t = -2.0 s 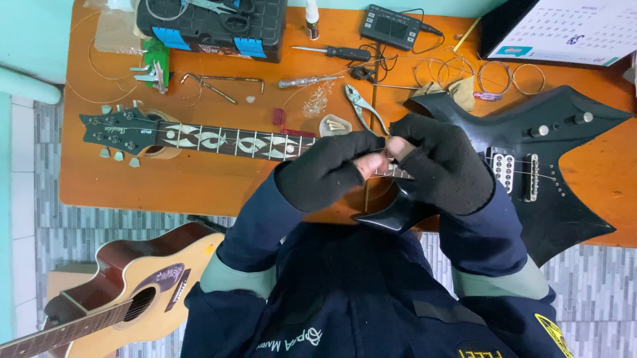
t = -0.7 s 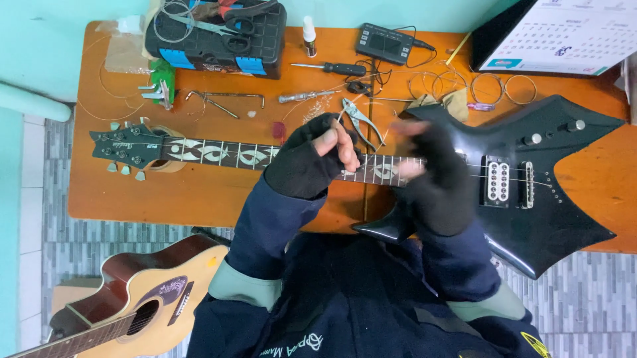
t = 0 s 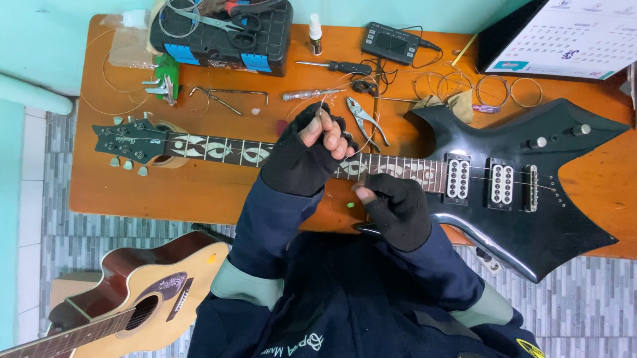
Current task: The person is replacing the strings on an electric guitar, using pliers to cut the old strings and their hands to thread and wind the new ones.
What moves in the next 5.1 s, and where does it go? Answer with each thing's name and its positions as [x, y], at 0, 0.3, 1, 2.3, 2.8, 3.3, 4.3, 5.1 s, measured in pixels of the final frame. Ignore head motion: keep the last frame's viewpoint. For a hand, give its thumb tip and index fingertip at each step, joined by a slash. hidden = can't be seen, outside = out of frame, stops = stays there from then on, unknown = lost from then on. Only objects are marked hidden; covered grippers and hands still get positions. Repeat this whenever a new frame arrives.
coiled guitar string with green tag: [346, 139] [349, 138] [376, 154] [392, 177] [393, 176] [396, 174] [401, 173] [361, 134]
left hand: [316, 122]/[327, 128] [318, 120]/[329, 127] [336, 135]/[339, 142] [395, 155]/[396, 175] [395, 149]/[395, 170] [395, 152]/[403, 174] [394, 152]/[410, 168] [329, 101]/[343, 113]
right hand: [361, 183]/[355, 193] [362, 189]/[355, 193] [423, 127]/[408, 138] [403, 147]/[402, 165] [402, 140]/[401, 158] [416, 139]/[414, 159] [414, 139]/[411, 153] [382, 173]/[381, 169]

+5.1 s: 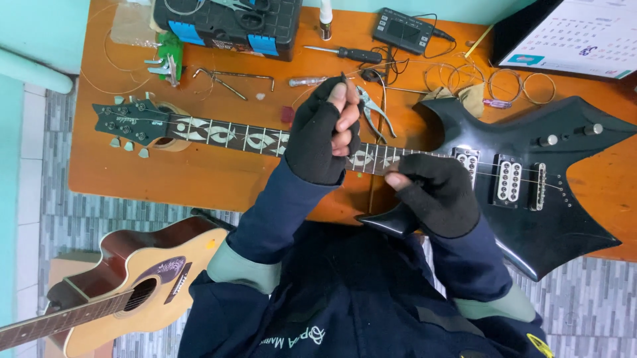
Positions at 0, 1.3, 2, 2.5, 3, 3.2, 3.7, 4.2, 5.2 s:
coiled guitar string with green tag: [370, 124] [391, 169] [392, 170] [393, 139] [393, 119] [397, 111] [382, 96] [395, 91] [410, 97]
left hand: [339, 88]/[352, 102] [387, 183]/[408, 144] [394, 133]/[391, 150] [379, 101]/[382, 122] [361, 94]/[361, 113] [343, 89]/[349, 108] [336, 76]/[343, 98] [376, 71]/[376, 100] [371, 76]/[369, 107]
right hand: [389, 165]/[389, 161] [404, 171]/[404, 176] [407, 142]/[406, 148] [414, 120]/[407, 134] [433, 103]/[421, 107] [450, 124]/[440, 131] [497, 133]/[509, 108] [421, 79]/[409, 80] [456, 75]/[438, 76]

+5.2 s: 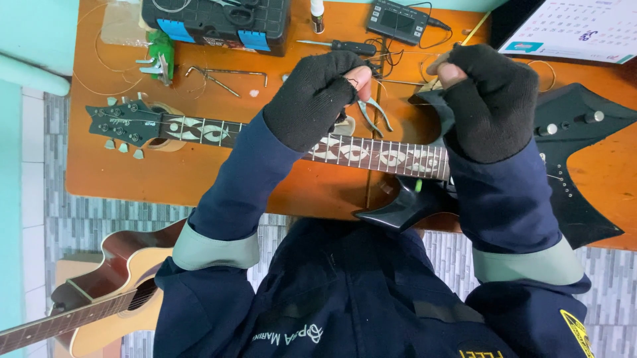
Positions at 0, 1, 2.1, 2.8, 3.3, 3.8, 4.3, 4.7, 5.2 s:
coiled guitar string with green tag: [403, 89] [370, 91] [362, 138] [365, 137] [376, 131] [375, 164] [373, 142] [370, 74] [351, 88]
left hand: [362, 69]/[361, 101] [310, 61]/[322, 72] [341, 122]/[351, 140] [357, 148]/[332, 92] [340, 120]/[352, 113] [379, 147]/[378, 74] [352, 112]/[364, 115] [283, 52]/[277, 82] [264, 59]/[274, 85]
right hand: [450, 65]/[432, 67] [391, 107]/[391, 105] [376, 131]/[370, 135] [379, 119]/[383, 136] [403, 116]/[390, 126] [384, 130]/[390, 139] [386, 121]/[397, 141] [448, 106]/[433, 107] [395, 124]/[386, 120]

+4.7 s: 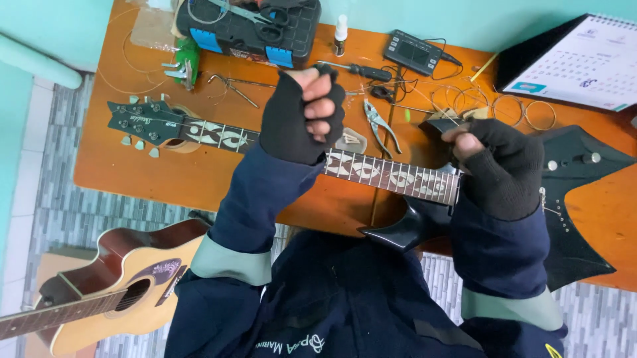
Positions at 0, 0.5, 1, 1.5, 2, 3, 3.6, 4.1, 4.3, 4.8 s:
coiled guitar string with green tag: [393, 99] [373, 111] [371, 116] [367, 144] [399, 163] [399, 159] [399, 144] [408, 130] [399, 136] [395, 163]
left hand: [315, 72]/[306, 98] [293, 76]/[299, 101] [305, 91]/[311, 115] [335, 151]/[352, 162] [399, 144]/[394, 146] [379, 116]/[377, 138] [374, 113]/[373, 138] [377, 111]/[375, 137] [380, 119]/[378, 142] [399, 131]/[395, 154]
right hand: [463, 136]/[447, 135] [412, 148]/[403, 143] [384, 157]/[375, 146] [392, 148]/[385, 141] [402, 170]/[404, 155] [419, 142]/[410, 153] [422, 133]/[404, 144] [470, 114]/[459, 137] [436, 131]/[442, 117] [404, 136]/[398, 151]

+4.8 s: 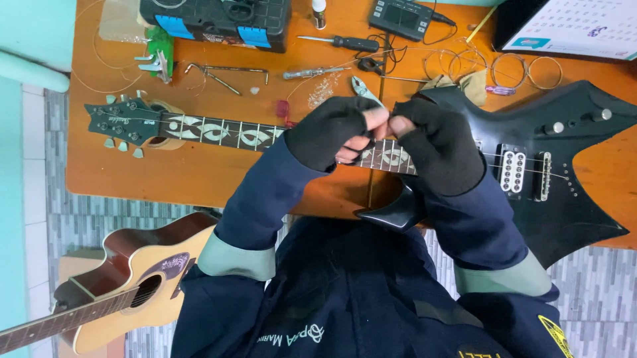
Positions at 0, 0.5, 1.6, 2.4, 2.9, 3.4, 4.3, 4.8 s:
coiled guitar string with green tag: [383, 144] [360, 153] [395, 202] [391, 221] [393, 230] [402, 234] [412, 206] [409, 188]
left hand: [384, 109]/[382, 134] [356, 105]/[357, 135] [394, 174]/[388, 194] [372, 187]/[370, 200] [381, 214]/[385, 219] [400, 225]/[403, 217] [411, 200]/[417, 170] [400, 154]/[427, 100]
right hand: [390, 114]/[385, 131] [373, 121]/[366, 140] [388, 168]/[383, 191] [420, 197]/[407, 217] [406, 207]/[404, 202] [400, 200]/[392, 199] [434, 183]/[434, 184] [436, 152]/[425, 155]

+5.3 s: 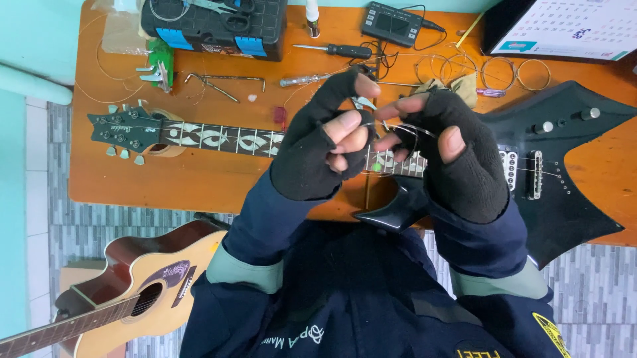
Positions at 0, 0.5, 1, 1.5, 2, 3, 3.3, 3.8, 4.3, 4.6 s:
coiled guitar string with green tag: [396, 144] [369, 92] [375, 103] [369, 108] [378, 115] [356, 119] [360, 109] [374, 139] [387, 151] [392, 151]
left hand: [350, 117]/[372, 95] [279, 78]/[286, 51] [301, 90]/[307, 70] [310, 93]/[318, 75] [328, 98]/[338, 88] [294, 92]/[294, 80] [315, 101]/[320, 95] [338, 117]/[345, 106] [384, 146]/[398, 109] [391, 145]/[398, 100]
right hand: [448, 135]/[401, 108] [435, 124]/[425, 115] [411, 146]/[406, 135] [438, 116]/[435, 111] [431, 106]/[443, 100] [370, 180]/[368, 160] [393, 165]/[404, 107] [410, 128]/[392, 131] [397, 127]/[393, 144] [395, 123]/[392, 133]

